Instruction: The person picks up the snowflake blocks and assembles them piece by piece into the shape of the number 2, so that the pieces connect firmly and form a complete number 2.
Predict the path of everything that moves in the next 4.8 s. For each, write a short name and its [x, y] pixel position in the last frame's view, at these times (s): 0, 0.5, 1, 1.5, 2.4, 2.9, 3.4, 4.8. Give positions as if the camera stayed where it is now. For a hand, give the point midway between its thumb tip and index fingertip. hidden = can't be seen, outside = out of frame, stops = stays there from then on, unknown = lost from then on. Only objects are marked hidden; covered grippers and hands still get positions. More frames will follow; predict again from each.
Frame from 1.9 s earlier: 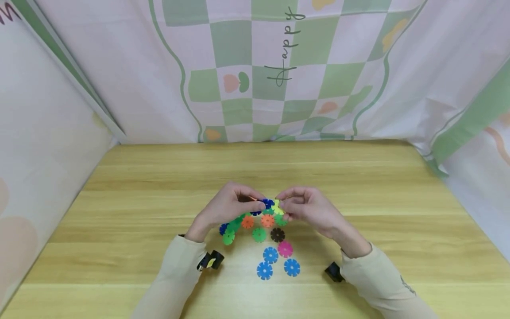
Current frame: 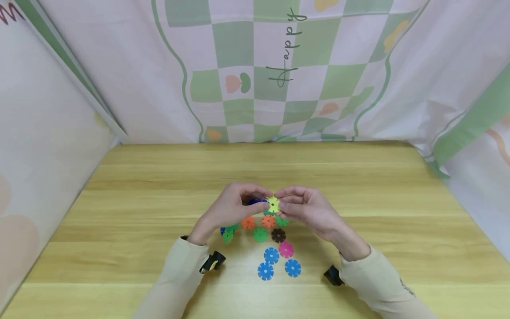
chain of joined snowflake blocks: [237, 222] [232, 218] [232, 219] [230, 218] [241, 199] stops
yellow snowflake block: [273, 204] [267, 199] [266, 199] [263, 196] [262, 199] stops
pink snowflake block: [286, 250] [286, 250] [286, 244] [287, 243] [285, 219] [277, 210] [275, 208] [273, 206]
left hand: [282, 202] [274, 196] [274, 196] [271, 195] [271, 199] stops
right hand: [289, 202] [294, 238] [298, 244] [302, 242] [295, 220] [286, 212] stops

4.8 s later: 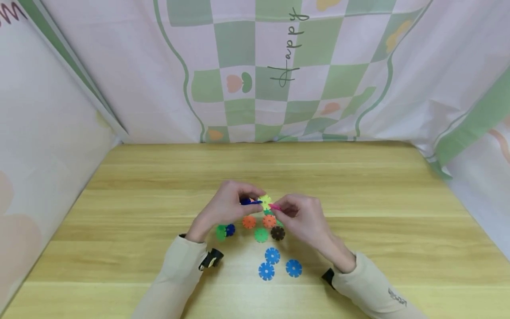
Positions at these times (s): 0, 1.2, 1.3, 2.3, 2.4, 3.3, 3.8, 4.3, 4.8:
chain of joined snowflake blocks: [245, 201] [240, 196] [240, 196] [226, 224] [226, 224] [228, 224] [226, 224] [231, 222] [233, 222]
yellow snowflake block: [265, 202] [254, 191] [255, 191] hidden hidden hidden [248, 191] stops
pink snowflake block: [275, 206] [265, 201] [266, 201] [266, 194] stops
blue snowflake block: [272, 256] [272, 256] [272, 256] [273, 259] [274, 260] [283, 196] [281, 199] [279, 198] [277, 202]
left hand: [275, 202] [272, 192] [272, 192] [273, 193] [274, 192] [274, 192] [274, 194] stops
right hand: [284, 211] [283, 229] [283, 239] [287, 258] [288, 256] [295, 197] [292, 199] [291, 200] [288, 205]

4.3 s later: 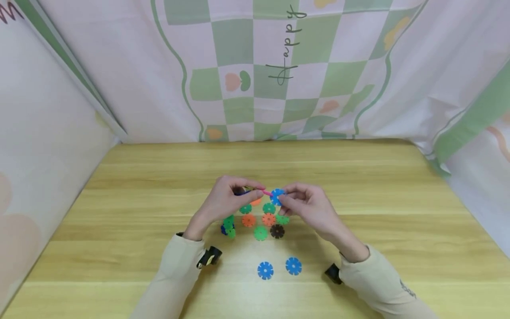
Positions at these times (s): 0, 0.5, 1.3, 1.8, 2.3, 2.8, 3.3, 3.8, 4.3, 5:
chain of joined snowflake blocks: [229, 221] [231, 220] [229, 227] [230, 228] [223, 227] stops
yellow snowflake block: [249, 189] [250, 190] [247, 194] [249, 196] [243, 193] stops
pink snowflake block: [266, 192] [263, 193] [263, 198] [266, 200] [256, 197] stops
blue snowflake block: [277, 197] [275, 200] [274, 204] [276, 204] [267, 199] [265, 197] stops
blue snowflake block: [293, 266] [293, 266] [293, 266] [293, 266] [293, 266] [293, 266] [289, 260] [288, 251] [290, 251] [282, 201]
left hand: [274, 192] [275, 195] [276, 201] [279, 202] [275, 199] stops
right hand: [289, 198] [287, 203] [286, 205] [287, 205] [283, 217] [297, 260] [302, 262] [299, 253] [303, 248] [292, 202]

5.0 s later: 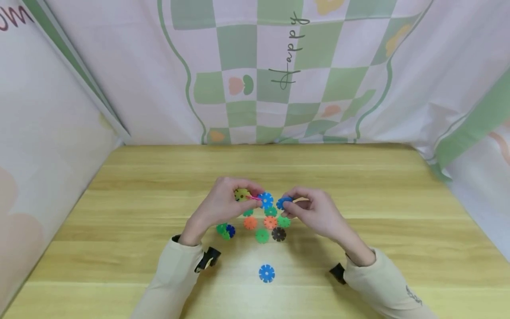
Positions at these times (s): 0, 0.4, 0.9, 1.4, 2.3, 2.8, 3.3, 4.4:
pink snowflake block: [255, 198] [255, 197] [256, 198] [254, 196] [247, 191] stops
blue snowflake block: [284, 203] [281, 203] [279, 203] [276, 202] [270, 195] stops
blue snowflake block: [266, 273] [266, 273] [266, 273] [266, 273] [266, 273] [266, 274] [268, 270] [284, 199]
left hand: [274, 200] [275, 199] [276, 202] [275, 199] [266, 194] stops
right hand: [294, 205] [290, 206] [288, 208] [287, 206] [278, 267] [276, 271] [280, 268] [295, 202]

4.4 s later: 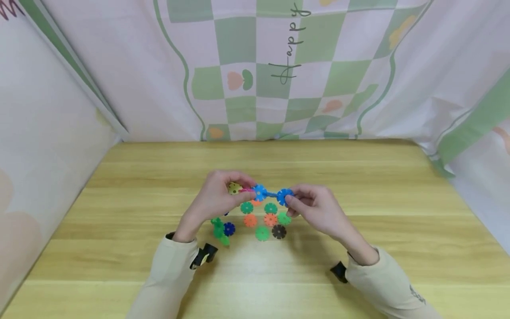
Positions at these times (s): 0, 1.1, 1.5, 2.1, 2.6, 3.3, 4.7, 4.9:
pink snowflake block: [247, 190] [247, 193] [242, 194] [236, 192] stops
blue snowflake block: [259, 192] [260, 193] [255, 194] [250, 192] [248, 192] stops
blue snowflake block: [272, 195] [271, 196] [266, 197] [261, 196] [259, 195] stops
blue snowflake block: [284, 197] [283, 197] [278, 198] [271, 196] [269, 196] [268, 193] stops
light green snowflake block: [284, 218] [284, 218] [284, 218] [284, 218] [281, 217] [283, 198] [282, 194] [282, 191]
right hand: [295, 200] [292, 198] [288, 198] [291, 213] [292, 220] [295, 194] stops

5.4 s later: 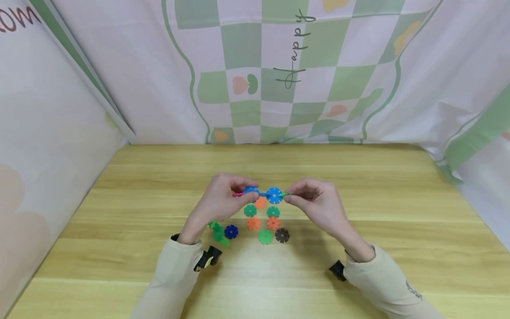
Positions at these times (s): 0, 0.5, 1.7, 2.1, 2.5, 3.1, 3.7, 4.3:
blue snowflake block: [263, 194] [263, 192] [256, 185] stops
blue snowflake block: [274, 195] [275, 192] [268, 185] stops
light green snowflake block: [285, 195] [285, 192] [280, 184] stops
brown snowflake block: [282, 235] [282, 235] [282, 235] [282, 235] [280, 235] [281, 236] [294, 192] [295, 189]
left hand: [269, 193] [271, 192] [263, 185] stops
right hand: [296, 197] [297, 195] [291, 212] [292, 232] [293, 236] [295, 233] [305, 191] [307, 184]

